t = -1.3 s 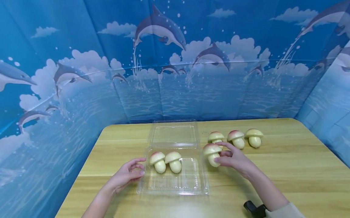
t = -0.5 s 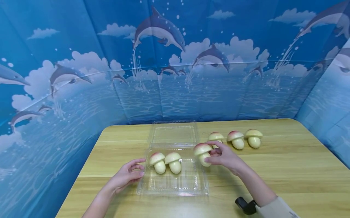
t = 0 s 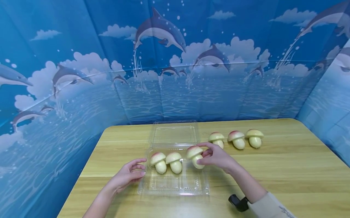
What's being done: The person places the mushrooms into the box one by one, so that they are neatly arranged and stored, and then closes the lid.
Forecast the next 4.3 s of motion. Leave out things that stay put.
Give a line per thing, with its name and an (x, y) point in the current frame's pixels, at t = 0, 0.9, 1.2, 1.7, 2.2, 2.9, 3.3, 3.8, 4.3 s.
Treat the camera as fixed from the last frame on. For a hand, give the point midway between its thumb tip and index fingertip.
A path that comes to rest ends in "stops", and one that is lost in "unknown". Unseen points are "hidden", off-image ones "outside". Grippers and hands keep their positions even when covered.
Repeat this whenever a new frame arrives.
toy mushroom with pink-tipped cap: (196, 156) (189, 159) (188, 161) stops
right hand: (203, 153) (195, 157) (194, 158) (193, 158) (196, 156) (216, 149) (231, 148) (246, 146) (262, 145)

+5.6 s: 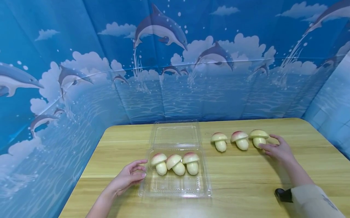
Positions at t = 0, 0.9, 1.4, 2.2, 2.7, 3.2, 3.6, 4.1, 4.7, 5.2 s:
toy mushroom with yellowish cap: (259, 138) (258, 138) (260, 141) (259, 143) (257, 146) (249, 150) (243, 153) (235, 156) (221, 160) (205, 165)
right hand: (270, 139) (267, 136) (269, 139) (268, 142) (266, 145) (258, 148) (253, 149) (244, 152) (230, 156) (215, 161)

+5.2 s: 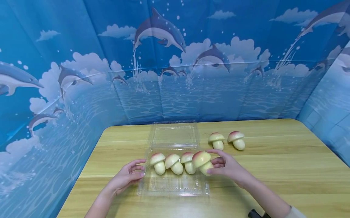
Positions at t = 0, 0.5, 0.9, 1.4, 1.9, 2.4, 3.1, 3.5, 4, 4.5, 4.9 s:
toy mushroom with yellowish cap: (203, 162) (189, 166) (175, 173) (162, 179) (157, 181) stops
right hand: (213, 160) (197, 165) (183, 170) (170, 177) (165, 179) (164, 181) (164, 181) (164, 180) (164, 180) (167, 178) (170, 178)

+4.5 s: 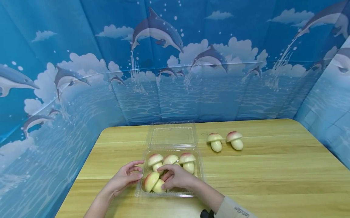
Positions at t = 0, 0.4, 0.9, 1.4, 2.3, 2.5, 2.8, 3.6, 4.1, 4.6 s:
right hand: (165, 179) (168, 179) (173, 175) (182, 169) (205, 157) (211, 155) (219, 152) (238, 150) (243, 148) (246, 146)

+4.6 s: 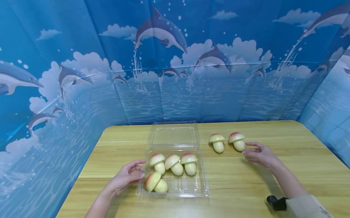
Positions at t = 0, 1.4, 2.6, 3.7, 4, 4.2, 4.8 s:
toy mushroom with red-topped cap: (237, 141) (237, 140) (236, 141) (241, 145) (240, 146) (238, 147) (235, 151)
right hand: (249, 148) (247, 141) (245, 140) (248, 144) (248, 145) (247, 146) (243, 149)

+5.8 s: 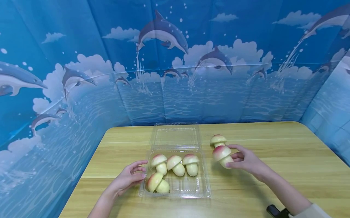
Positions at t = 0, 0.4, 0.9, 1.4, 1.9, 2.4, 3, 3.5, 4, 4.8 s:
toy mushroom with red-topped cap: (223, 156) (218, 160) (212, 163) (204, 165) (196, 169) (186, 173) (177, 178) stops
right hand: (231, 155) (226, 158) (220, 161) (212, 163) (204, 167) (194, 171) (186, 176) (183, 178) stops

